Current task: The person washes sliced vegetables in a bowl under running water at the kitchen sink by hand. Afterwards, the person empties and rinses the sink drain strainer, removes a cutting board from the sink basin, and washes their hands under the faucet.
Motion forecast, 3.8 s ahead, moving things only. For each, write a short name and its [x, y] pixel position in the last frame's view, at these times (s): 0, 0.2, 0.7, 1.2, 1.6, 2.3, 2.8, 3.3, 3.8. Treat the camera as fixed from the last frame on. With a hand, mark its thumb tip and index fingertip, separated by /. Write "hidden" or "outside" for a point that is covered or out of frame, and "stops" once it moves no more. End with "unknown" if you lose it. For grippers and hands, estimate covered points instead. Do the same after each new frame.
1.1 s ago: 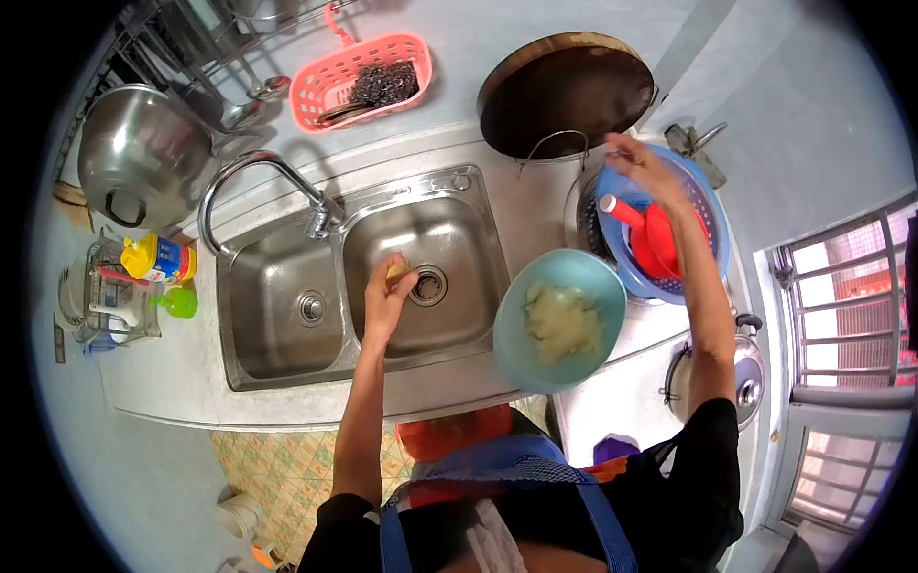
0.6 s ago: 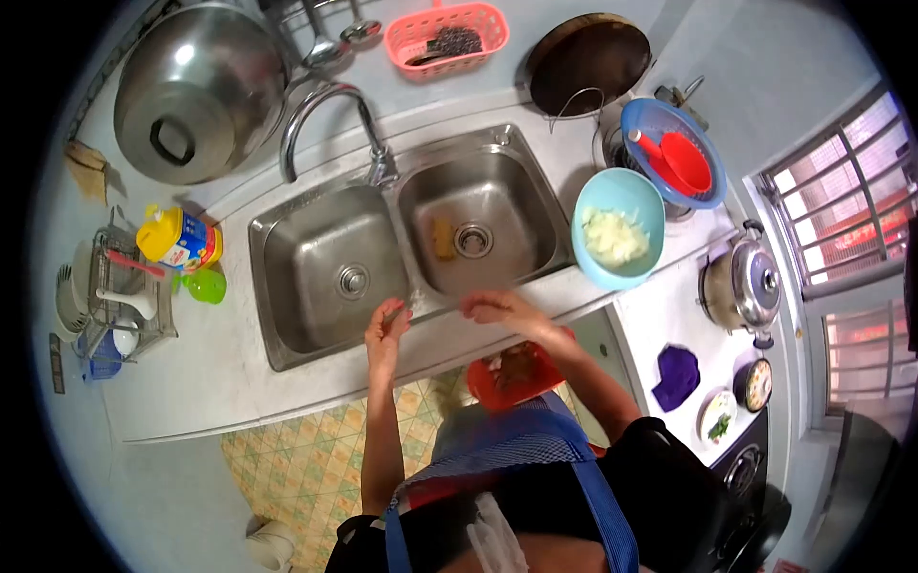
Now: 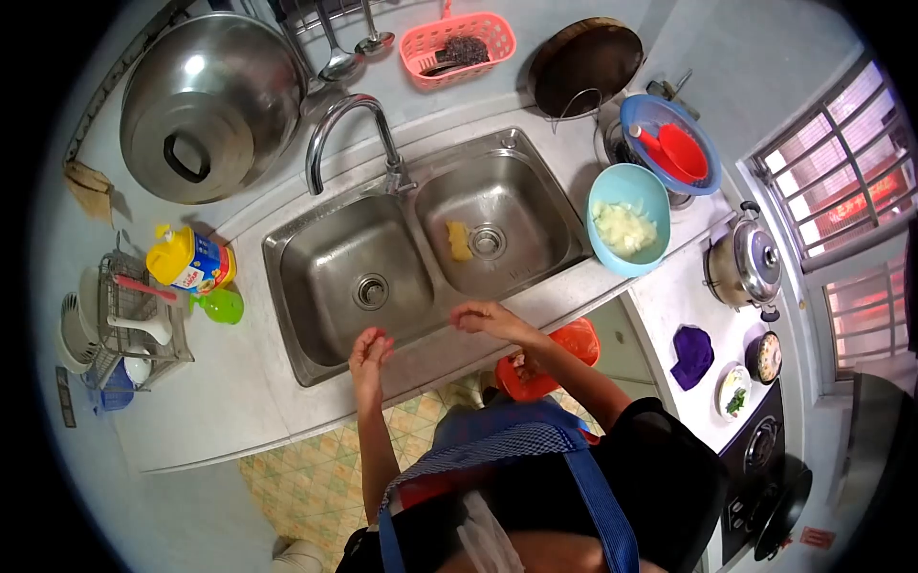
chrome faucet handle: [404, 186] [404, 186] [404, 186] [404, 188] [396, 195] [394, 193] [394, 193] [394, 193] [387, 195]
left hand: [377, 339]/[376, 330] [369, 330]/[368, 322] [335, 307]/[339, 299] [324, 254]/[332, 247] [335, 214]/[343, 214] [332, 225]/[350, 214] [344, 229]/[349, 225] [340, 275]/[343, 270] [329, 327]/[331, 333]
right hand: [462, 323]/[452, 317] [448, 314]/[439, 309] [418, 304]/[413, 297] [408, 190]/[418, 179] [403, 198]/[412, 200] [335, 218]/[354, 194] [313, 236]/[327, 222] [379, 210]/[378, 214] [366, 232]/[383, 214]

